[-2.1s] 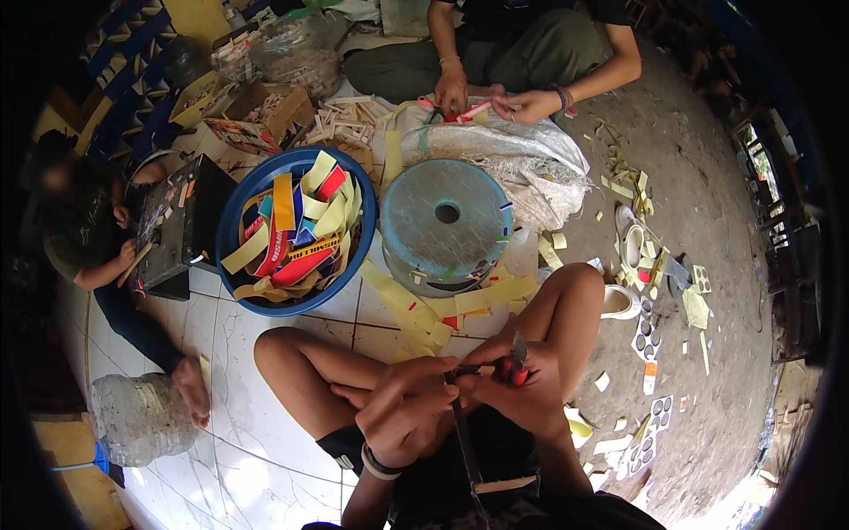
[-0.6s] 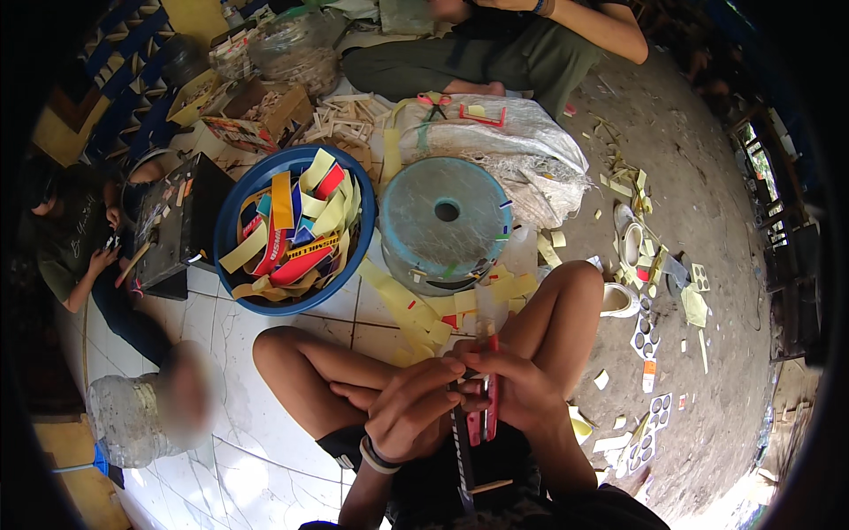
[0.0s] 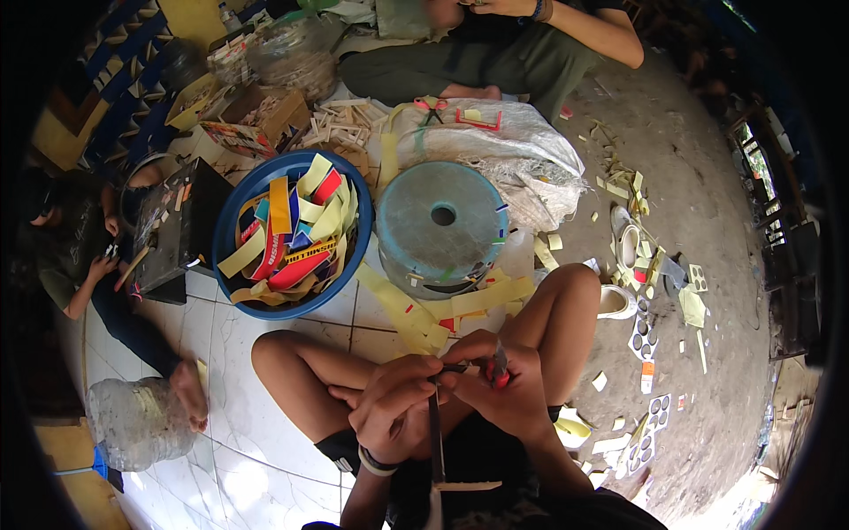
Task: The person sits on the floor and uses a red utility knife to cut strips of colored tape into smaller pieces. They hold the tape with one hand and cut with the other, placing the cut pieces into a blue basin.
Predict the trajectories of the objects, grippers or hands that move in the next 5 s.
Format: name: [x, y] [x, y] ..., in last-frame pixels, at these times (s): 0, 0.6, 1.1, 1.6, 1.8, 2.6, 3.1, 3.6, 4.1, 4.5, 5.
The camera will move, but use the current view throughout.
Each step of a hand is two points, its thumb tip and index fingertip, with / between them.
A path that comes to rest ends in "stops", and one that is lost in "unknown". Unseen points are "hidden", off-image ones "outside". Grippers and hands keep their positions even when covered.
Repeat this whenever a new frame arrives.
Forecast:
red utility knife: [499, 368] [495, 378] [495, 401] [497, 389] [507, 372] [501, 359] [506, 358] [498, 360] [483, 360] [483, 363] [481, 373]
wooden frame with dark BISMILLAH sticker: [436, 437] [422, 437] [437, 444] [444, 438] [450, 425] [398, 314] [414, 325] [401, 320] [392, 342] [396, 350] [403, 379]
left hand: [442, 384]/[420, 381] [430, 388]/[421, 383] [436, 399]/[427, 401] [439, 395]/[431, 384] [441, 393]/[425, 367] [419, 368]/[423, 354] [428, 375]/[430, 351] [423, 379]/[430, 352] [403, 377]/[422, 363] [448, 391]/[413, 363] [429, 397]/[418, 361]
right hand: [445, 383]/[448, 358] [448, 380]/[448, 366] [441, 386]/[435, 368] [444, 383]/[447, 347] [447, 373]/[451, 335] [449, 387]/[450, 351] [446, 381]/[454, 366] [443, 383]/[447, 368] [443, 375]/[439, 363] [452, 360]/[445, 347] [455, 383]/[443, 379]

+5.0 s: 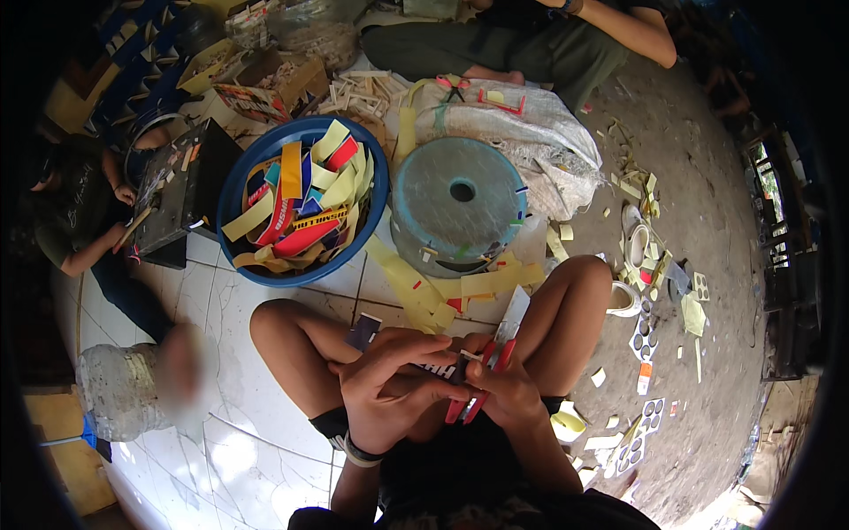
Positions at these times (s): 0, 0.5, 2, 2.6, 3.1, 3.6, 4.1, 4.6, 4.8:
red utility knife: [495, 355] [502, 348] [480, 367] [474, 398] [481, 401] [508, 359] [496, 379] [513, 369] [515, 377]
wooden frame with dark BISMILLAH sticker: [414, 356] [417, 343] [414, 367] [410, 371] [416, 374] [400, 371] [394, 360] [405, 367] [402, 367]
left hand: [438, 377]/[431, 337] [443, 363]/[435, 341] [399, 351]/[406, 337] [396, 355]/[403, 338] [407, 356]/[409, 342] [388, 349]/[391, 342] [409, 366]/[405, 368] [436, 384]/[431, 390] [433, 396]/[434, 396]
right hand: [469, 364]/[455, 358] [465, 346]/[458, 340] [480, 363]/[478, 337] [445, 401]/[459, 384] [449, 395]/[465, 380] [487, 355]/[491, 349] [424, 403]/[455, 350] [454, 400]/[473, 353] [458, 413]/[459, 381]

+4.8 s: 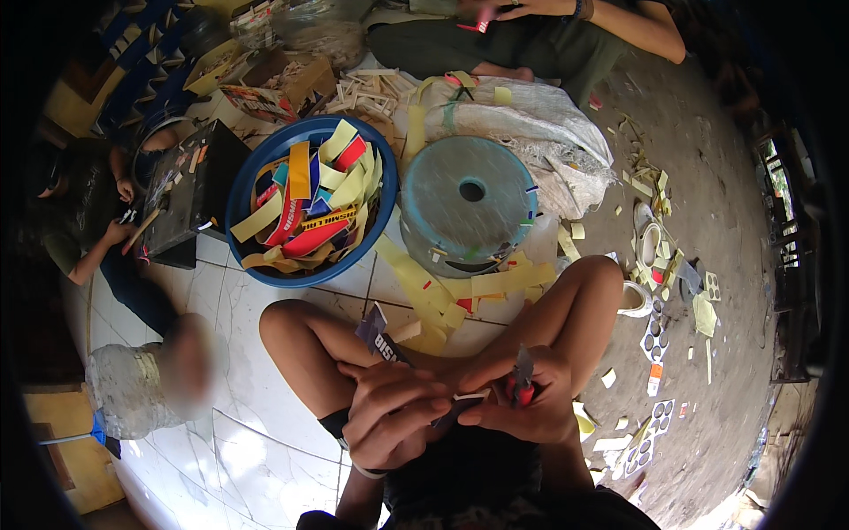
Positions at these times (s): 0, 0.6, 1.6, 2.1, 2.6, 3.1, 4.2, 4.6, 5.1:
red utility knife: [523, 382] [531, 397] [518, 403] [509, 405] [493, 394] [479, 399] [484, 383] [503, 383] [508, 369]
wooden frame with dark BISMILLAH sticker: [409, 371] [423, 362] [409, 381] [407, 378] [387, 371] [376, 385] [411, 396] [414, 392] [446, 413]
left hand: [440, 400]/[441, 401] [437, 406]/[457, 391] [446, 412]/[434, 386] [438, 405]/[434, 391] [420, 409]/[433, 399] [420, 422]/[417, 418] [426, 412]/[419, 389] [427, 405]/[412, 377] [435, 379]/[426, 349]
right hand: [465, 417]/[466, 386] [471, 417]/[474, 390] [458, 414]/[453, 391] [453, 413]/[447, 386] [438, 412]/[442, 380] [430, 425]/[428, 398] [444, 402]/[430, 373] [441, 418]/[441, 364] [454, 367]/[458, 346]

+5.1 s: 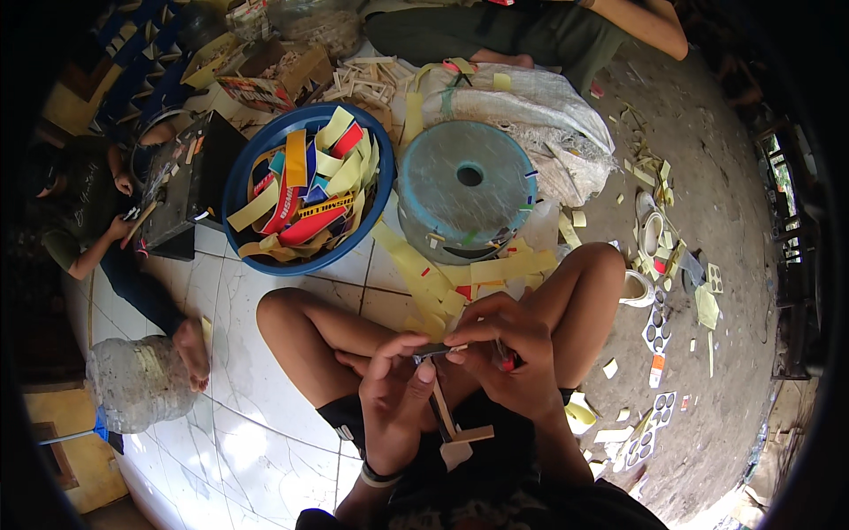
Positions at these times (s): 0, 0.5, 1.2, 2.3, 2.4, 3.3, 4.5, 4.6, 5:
red utility knife: [505, 356] [503, 347] [498, 349] [506, 214] [498, 202] [528, 209] [458, 316] [457, 320] [458, 323]
wooden frame with dark BISMILLAH sticker: [442, 401] [461, 426] [486, 427] [485, 438] [484, 436] [386, 311] [416, 280] [415, 282] [408, 288]
left hand: [431, 366]/[421, 336] [439, 383]/[444, 360] [458, 388]/[468, 359] [460, 406]/[467, 390] [457, 413]/[465, 395] [368, 356]/[365, 348] [381, 343]/[382, 316] [391, 347]/[385, 321] [397, 355]/[391, 303]
right hand: [451, 354]/[454, 333] [452, 357]/[451, 340] [464, 366]/[460, 351] [493, 220]/[489, 215] [489, 212]/[486, 206] [505, 210]/[522, 217] [407, 299]/[422, 297] [406, 300]/[422, 298] [401, 315]/[419, 309]

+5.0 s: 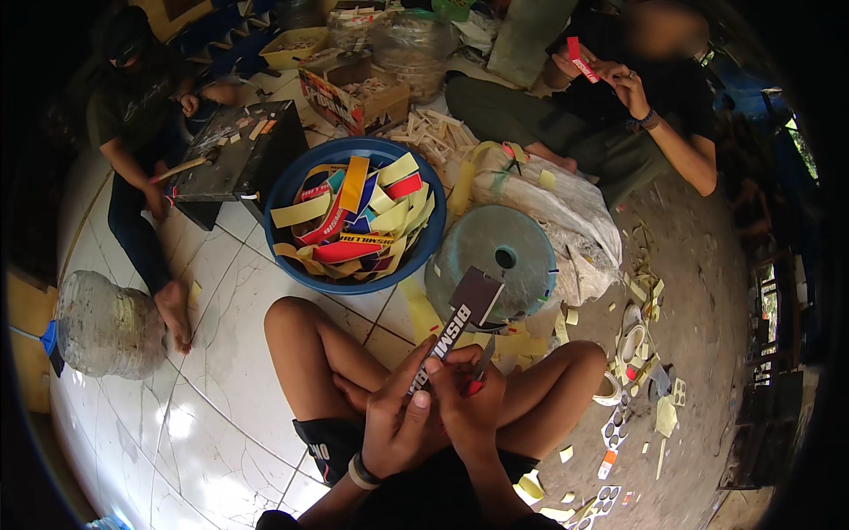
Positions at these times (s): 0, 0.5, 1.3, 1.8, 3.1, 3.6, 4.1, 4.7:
red utility knife: [476, 379] [455, 389] [461, 411] [463, 413] [501, 391] [479, 413] stops
wooden frame with dark BISMILLAH sticker: [446, 339] [418, 354] [434, 368] [420, 377] [428, 399] [414, 404] [425, 405] [430, 410]
left hand: [429, 392]/[426, 347] [404, 349]/[439, 345] [421, 375]/[437, 382] [413, 387]/[433, 380] [445, 407]/[439, 403] [406, 402]/[418, 410] [421, 419]/[427, 408] [431, 432]/[424, 424]
right hand: [430, 360]/[445, 358] [406, 381]/[416, 374] [428, 388]/[442, 385] [426, 404]/[434, 388] [451, 393]/[463, 372] [426, 430]/[430, 396] [435, 415]/[441, 399] [449, 413]/[452, 411]

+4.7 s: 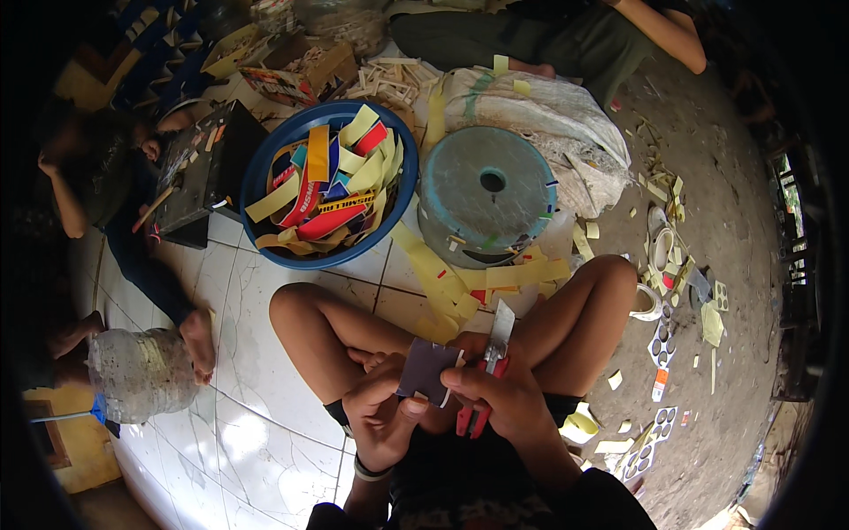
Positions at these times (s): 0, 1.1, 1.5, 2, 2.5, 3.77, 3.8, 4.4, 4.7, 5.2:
red utility knife: [490, 370] [503, 367] [490, 371] [510, 331] [498, 345] [459, 323] [448, 325] hidden hidden hidden
wooden frame with dark BISMILLAH sticker: [427, 372] [454, 375] [442, 364] [427, 369] [425, 365] [363, 343] [364, 344] [362, 368] [363, 373] [364, 363]
left hand: [431, 397]/[425, 389] [455, 401]/[441, 387] [433, 386]/[424, 351] [418, 393]/[386, 311] [422, 387]/[395, 305] [322, 328]/[327, 288] [322, 330]/[329, 289] [321, 356]/[328, 307] [322, 360]/[336, 308] [330, 345]/[339, 307]
right hand: [446, 373]/[453, 369] [483, 338]/[465, 321] [518, 342]/[459, 296] [446, 353]/[441, 280] [425, 373]/[426, 280] [462, 311]/[459, 281] [451, 322]/[454, 286] [374, 357]/[419, 342] [372, 356]/[421, 343] [416, 281]/[458, 290]

